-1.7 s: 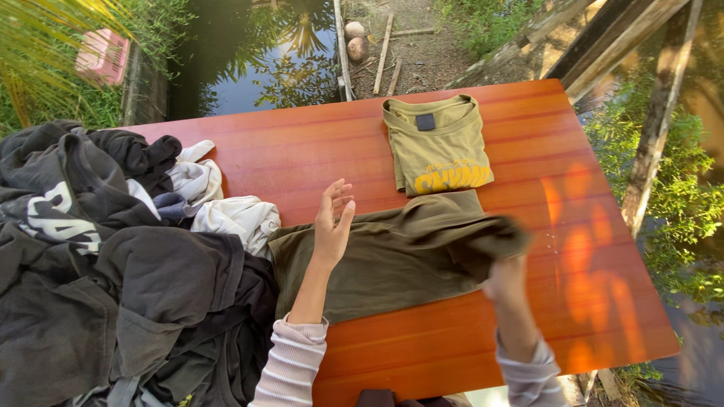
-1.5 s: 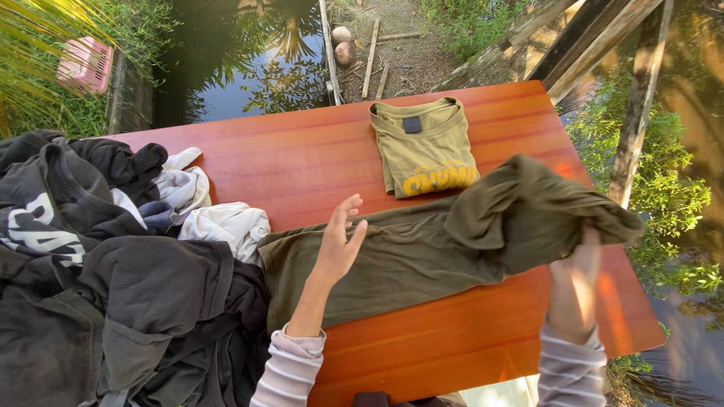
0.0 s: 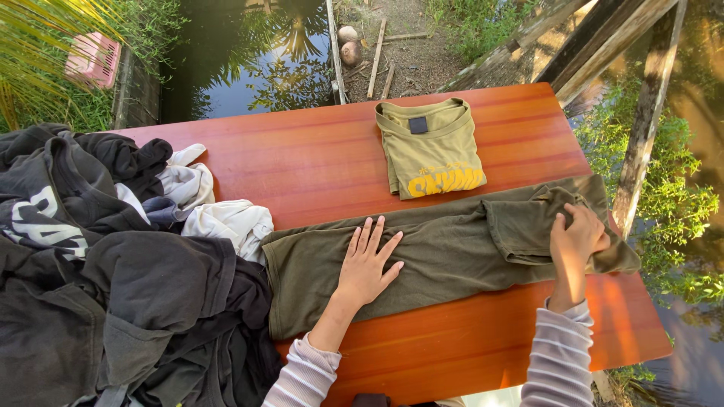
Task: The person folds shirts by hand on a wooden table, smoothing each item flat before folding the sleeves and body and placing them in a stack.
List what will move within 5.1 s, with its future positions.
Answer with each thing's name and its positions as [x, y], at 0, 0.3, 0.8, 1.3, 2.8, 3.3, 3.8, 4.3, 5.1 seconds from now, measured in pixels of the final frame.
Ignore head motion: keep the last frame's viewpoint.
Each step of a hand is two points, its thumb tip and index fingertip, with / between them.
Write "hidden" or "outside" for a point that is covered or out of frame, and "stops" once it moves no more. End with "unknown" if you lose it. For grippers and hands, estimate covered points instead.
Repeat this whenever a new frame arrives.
dark olive green T-shirt: [443, 251] [443, 250] [454, 264] [452, 269] [445, 268] [448, 266] [448, 273] [446, 276] [443, 275]
left hand: [401, 265]/[400, 232] [402, 264]/[401, 231] [320, 265]/[313, 241] [281, 284]/[281, 271] [408, 277]/[397, 235] [409, 283]/[400, 241] [408, 290]/[405, 249] [348, 306]/[345, 272] [318, 241]/[319, 235]
right hand: [558, 214]/[567, 203] [535, 214]/[569, 199] [370, 283]/[385, 242] [310, 335]/[304, 288] [492, 289]/[458, 307] [499, 262]/[472, 280] [404, 268]/[408, 236] [394, 266]/[402, 237] [353, 336]/[348, 310]

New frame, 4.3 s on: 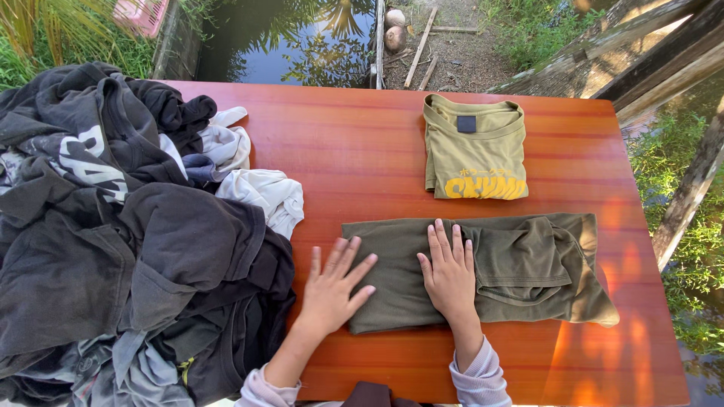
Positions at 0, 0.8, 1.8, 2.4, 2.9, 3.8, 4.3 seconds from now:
dark olive green T-shirt: [475, 271] [475, 269] [476, 275] [410, 278] [425, 284] [447, 276] [453, 269]
left hand: [371, 288]/[372, 254] [347, 220]/[347, 215] [372, 289]/[370, 262] [304, 293]/[300, 251] [365, 300]/[362, 247] [471, 344]/[496, 290] [458, 304]/[473, 267]
right hand: [420, 255]/[432, 227] [375, 318]/[374, 292] [420, 255]/[434, 224] [352, 254]/[372, 226] [395, 257]/[387, 240] [506, 268]/[504, 264] [559, 280]/[533, 263]

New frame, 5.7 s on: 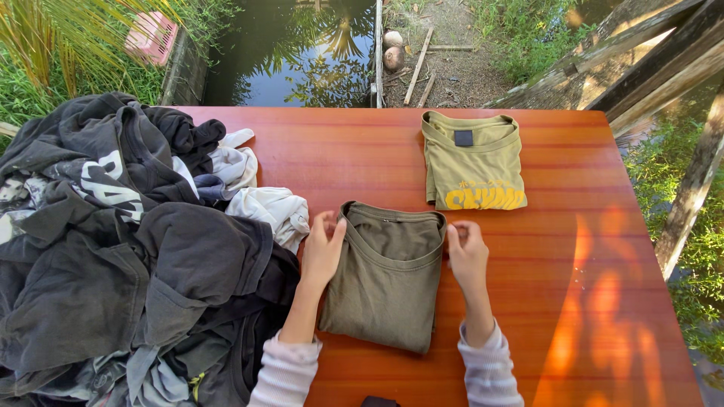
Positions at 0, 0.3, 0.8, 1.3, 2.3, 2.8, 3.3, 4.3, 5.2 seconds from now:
dark olive green T-shirt: [385, 277] [384, 277] [386, 285] [374, 227] [379, 159] [379, 159] [379, 159] [380, 157] [457, 112]
khaki T-shirt with yellow print: [474, 162] [474, 162] [474, 162] [474, 162] [474, 162] [473, 159] [477, 168] [495, 167] [495, 167]
left hand: [343, 223]/[331, 216] [341, 264]/[333, 253] [363, 358]/[349, 284] [375, 285]/[361, 242] [393, 195]/[393, 184] [448, 197]/[433, 198] [441, 205]/[432, 202] [366, 171]/[320, 156] [432, 140]/[427, 111]
right hand: [452, 228]/[454, 228] [428, 275]/[433, 280] [416, 315]/[425, 306] [411, 239]/[418, 227] [481, 177]/[482, 170] [512, 186]/[520, 185] [517, 198]/[524, 198] [415, 172]/[420, 169] [494, 131]/[494, 124]

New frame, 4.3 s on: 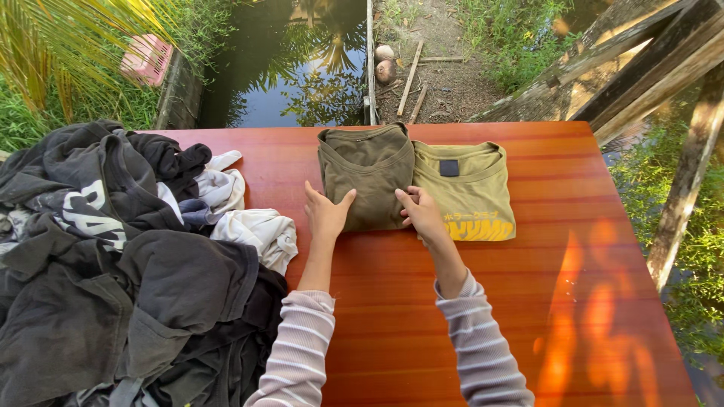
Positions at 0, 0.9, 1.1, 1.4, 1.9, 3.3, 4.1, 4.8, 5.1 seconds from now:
dark olive green T-shirt: [365, 177] [438, 135] [454, 186] [461, 183] [471, 176] [452, 228] stops
black T-shirt with round white Masberto logo: [156, 297] [156, 297] [156, 297] [156, 297] [156, 297] [156, 297] [326, 317] [422, 332] [402, 314]
left hand: [353, 191]/[307, 177] [413, 163]/[409, 134] [439, 197]/[414, 175] [446, 217]/[411, 187] [460, 221]/[439, 185] [197, 374]/[150, 360] [208, 369]/[214, 332] [216, 273]/[230, 261] [294, 311]/[297, 281]
right hand: [401, 191]/[406, 187] [475, 153]/[475, 146] [485, 184]/[498, 190] [492, 198]/[508, 201] [507, 195]/[519, 194] [292, 325]/[291, 289] [453, 305]/[452, 281] [585, 305]/[582, 302] [556, 303]/[581, 289]

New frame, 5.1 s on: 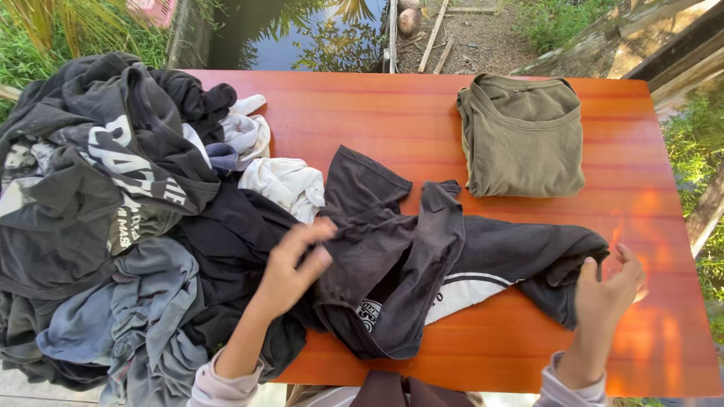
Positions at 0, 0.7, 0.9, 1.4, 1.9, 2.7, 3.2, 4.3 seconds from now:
black T-shirt with round white Masberto logo: [436, 262] [421, 247] [408, 251] [421, 231] [428, 321] [415, 248] [409, 247] [406, 263]
left hand: [326, 256]/[329, 227] [304, 198]/[318, 187] [289, 175]/[311, 161] [292, 227]/[279, 211] [292, 327]/[319, 299] [307, 243]/[303, 252] [344, 288]/[326, 300] [266, 281]/[275, 269]
right hand: [591, 261]/[620, 247] [430, 278]/[432, 221] [436, 242]/[427, 235] [559, 193]/[549, 192] [566, 290]/[558, 287] [501, 212]/[509, 210] [490, 269]/[519, 281] [547, 297]/[554, 290]

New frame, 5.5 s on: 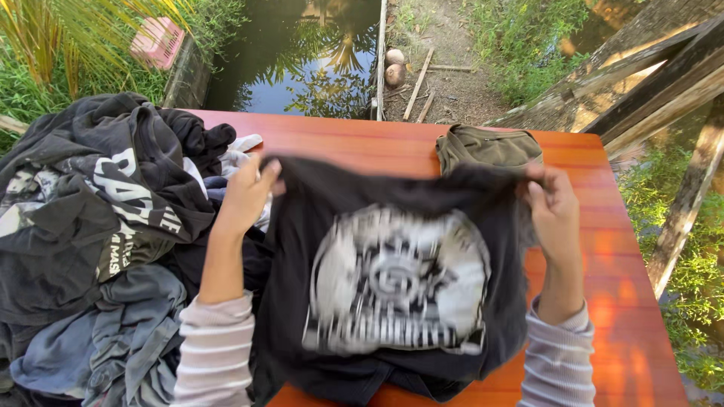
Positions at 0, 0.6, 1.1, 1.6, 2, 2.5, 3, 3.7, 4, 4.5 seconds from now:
black T-shirt with round white Masberto logo: [396, 277] [395, 247] [393, 262] [394, 265] [406, 267] [412, 273] [399, 276] [401, 271] [398, 273] [398, 278]
left hand: [279, 165]/[274, 162] [343, 387]/[356, 358] [324, 386]/[314, 380] [318, 268]/[291, 244] [339, 281]/[342, 272] [293, 276]/[288, 270] [244, 273]/[239, 273] [395, 279]/[399, 250] [375, 282]/[370, 248] [373, 284]/[361, 251]
right hand: [523, 187]/[531, 167] [416, 388]/[420, 365] outside/[407, 399] [481, 293]/[504, 287] [508, 292]/[499, 281] [546, 304]/[560, 301] [552, 304]/[561, 300] [398, 273]/[405, 243] [410, 284]/[421, 249] [453, 284]/[473, 253]

